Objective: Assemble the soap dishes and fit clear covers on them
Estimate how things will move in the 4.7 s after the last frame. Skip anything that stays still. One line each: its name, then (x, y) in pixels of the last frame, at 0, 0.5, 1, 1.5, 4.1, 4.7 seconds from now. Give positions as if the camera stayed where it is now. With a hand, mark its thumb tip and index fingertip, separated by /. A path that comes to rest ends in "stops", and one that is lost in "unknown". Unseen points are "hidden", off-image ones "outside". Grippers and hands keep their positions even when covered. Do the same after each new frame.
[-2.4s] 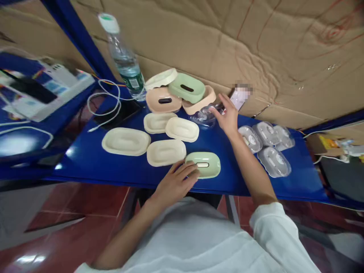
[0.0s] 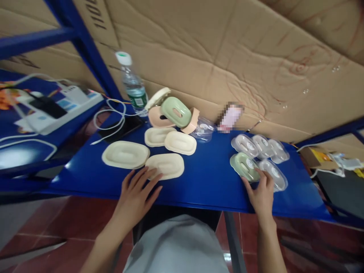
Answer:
cream soap dish base: (165, 165) (185, 179) stops
peach soap dish tray: (192, 122) (192, 122) (192, 122) (189, 122) (187, 176) (187, 177)
clear plastic cover: hidden hidden hidden hidden (207, 125) (199, 127)
left hand: (158, 184)/(163, 175) (175, 193)/(181, 184) (174, 190)/(179, 186) (175, 191)/(179, 186) (176, 188)/(179, 178) (176, 189)/(179, 178)
right hand: (244, 178)/(256, 168) (204, 174)/(198, 164) (200, 126)/(205, 117) (187, 121)/(192, 111) (238, 159)/(217, 147) (193, 133)/(200, 122)

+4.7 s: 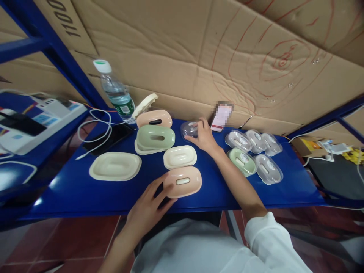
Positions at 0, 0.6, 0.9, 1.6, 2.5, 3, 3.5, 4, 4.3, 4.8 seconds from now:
peach soap dish tray: (183, 182) (183, 181) (183, 181) (185, 183) (259, 140) (262, 139) stops
clear plastic cover: (191, 130) (189, 129) (187, 143) (185, 182) (260, 138) stops
cream soap dish base: (180, 157) (180, 157) (180, 157) (180, 157) (180, 157) (182, 158) (184, 161) (185, 164) (185, 166) (183, 168)
green soap dish tray: (156, 137) (156, 137) (156, 137) (156, 137) (156, 137) (156, 137) (156, 137) (156, 137) (158, 139) (186, 164)
cream soap dish base: (115, 166) (115, 166) (115, 166) (115, 166) (129, 175) (173, 191) (163, 185) (135, 175) stops
left hand: (172, 195)/(174, 184) (173, 195)/(174, 185) (174, 197)/(171, 178) (175, 200)/(172, 178) (125, 196)/(127, 187) (169, 209)/(178, 203) (157, 199)/(157, 198) (142, 182)/(144, 170) (155, 151)/(158, 150) (182, 178)/(187, 171)
right hand: (186, 136)/(192, 124) (186, 138)/(185, 125) (194, 155)/(193, 139) (193, 199)/(188, 183) (257, 146)/(268, 138) (193, 172)/(185, 160) (191, 173)/(185, 170) (190, 177)/(189, 173) (193, 177)/(187, 167) (194, 177)/(188, 166)

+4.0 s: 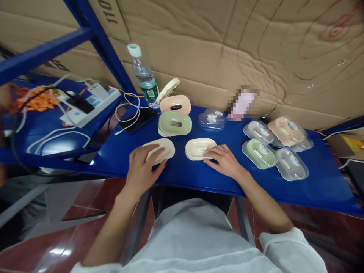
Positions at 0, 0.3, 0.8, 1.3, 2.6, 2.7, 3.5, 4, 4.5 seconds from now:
green soap dish tray: (175, 124) (178, 123) (202, 148) (197, 152) (200, 155) (200, 156) (273, 142) stops
clear plastic cover: (212, 119) (212, 119) (212, 119) (210, 118) (201, 154) (200, 154) (275, 140) stops
cream soap dish base: (158, 151) (157, 150) (157, 150) (157, 150) (157, 150) (157, 150) (160, 152) (189, 160) (190, 155)
left hand: (163, 158)/(165, 148) (175, 132)/(177, 132) (197, 160)/(202, 155) (193, 163)/(197, 160) (197, 168)/(189, 140) (197, 170)/(192, 144) (154, 170)/(158, 160) (178, 171)/(183, 169) (180, 167)/(182, 165)
right hand: (205, 161)/(204, 157) (207, 160)/(202, 151) (208, 161)/(203, 150) (218, 130)/(219, 115) (205, 167)/(200, 147) (203, 169)/(196, 152) (266, 150)/(284, 135) (209, 146)/(205, 131) (194, 128)/(185, 116)

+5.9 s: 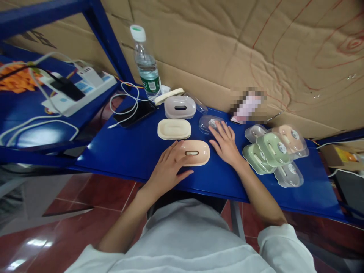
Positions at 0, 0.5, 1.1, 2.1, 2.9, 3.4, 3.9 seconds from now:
peach soap dish tray: (192, 152) (195, 152) (195, 155) (196, 154) (194, 153) (324, 196) (305, 176)
clear plastic cover: (212, 124) (215, 123) (211, 131) (205, 140) (195, 150) (331, 198) (307, 175)
cream soap dish base: (174, 129) (174, 129) (174, 129) (174, 129) (174, 129) (174, 130) (188, 155)
left hand: (190, 168)/(193, 156) (191, 166)/(196, 156) (191, 165)/(188, 142) (192, 165)/(188, 143) (191, 165)/(187, 141) (186, 157)/(189, 143) (178, 166)/(183, 163)
right hand: (212, 141)/(208, 128) (204, 154)/(203, 135) (214, 147)/(209, 137) (210, 152)/(209, 137) (196, 167)/(193, 151) (310, 199)/(341, 198) (316, 187)/(331, 175)

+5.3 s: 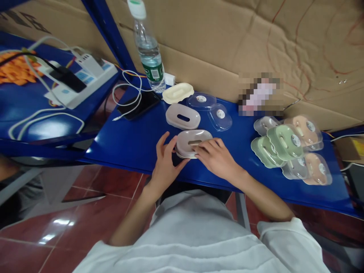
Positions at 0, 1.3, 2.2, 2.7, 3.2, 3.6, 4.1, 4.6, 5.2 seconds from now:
gray soap dish tray: (194, 143) (200, 150) (203, 158) (206, 160) (280, 168) (329, 173) (334, 176) stops
clear plastic cover: (220, 117) (200, 147) (203, 155) (207, 158) (281, 166) (332, 172) (337, 174) stops
cream soap dish base: (178, 93) (178, 93) (178, 93) (178, 93) (178, 93) (178, 93) (178, 93) (193, 103) (205, 148)
gray soap dish tray: (183, 117) (183, 117) (183, 117) (183, 117) (183, 117) (184, 118) (191, 140) (183, 136) (175, 126)
left hand: (188, 158)/(176, 136) (189, 161)/(184, 139) (190, 167)/(191, 148) (192, 170)/(194, 149) (188, 162)/(192, 145) (181, 140)/(185, 125) (184, 151)/(185, 143) (181, 148)/(179, 142) (170, 143)/(169, 135)
right hand: (196, 155)/(191, 148) (204, 164)/(197, 149) (205, 173)/(199, 156) (208, 177)/(204, 159) unknown

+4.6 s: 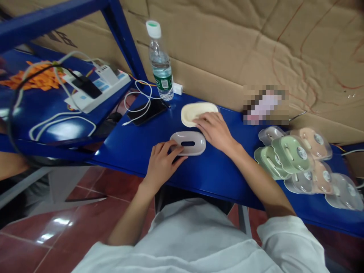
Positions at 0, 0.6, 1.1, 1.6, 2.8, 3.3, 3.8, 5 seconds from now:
cream soap dish base: (199, 114) (205, 155) (198, 156) (192, 152) hidden hidden hidden hidden
gray soap dish tray: (188, 143) (180, 134) (196, 154) (191, 150) (219, 136) (205, 119) stops
clear plastic cover: (207, 111) (207, 111) (207, 111) (210, 121) (221, 134) (208, 117) (208, 117) (194, 107)
left hand: (185, 155)/(184, 149) (175, 150)/(174, 142) (194, 171)/(195, 163) (188, 164)/(188, 157) (195, 160)/(193, 139) (196, 161)/(196, 144) (197, 157)/(201, 145) (199, 116)/(198, 106)
right hand: (197, 124)/(192, 121) (203, 169)/(195, 162) (206, 168)/(198, 154) (207, 133)/(210, 118) (219, 150)/(227, 134) (217, 154)/(217, 137) (216, 156)/(212, 144) (288, 145)/(303, 134)

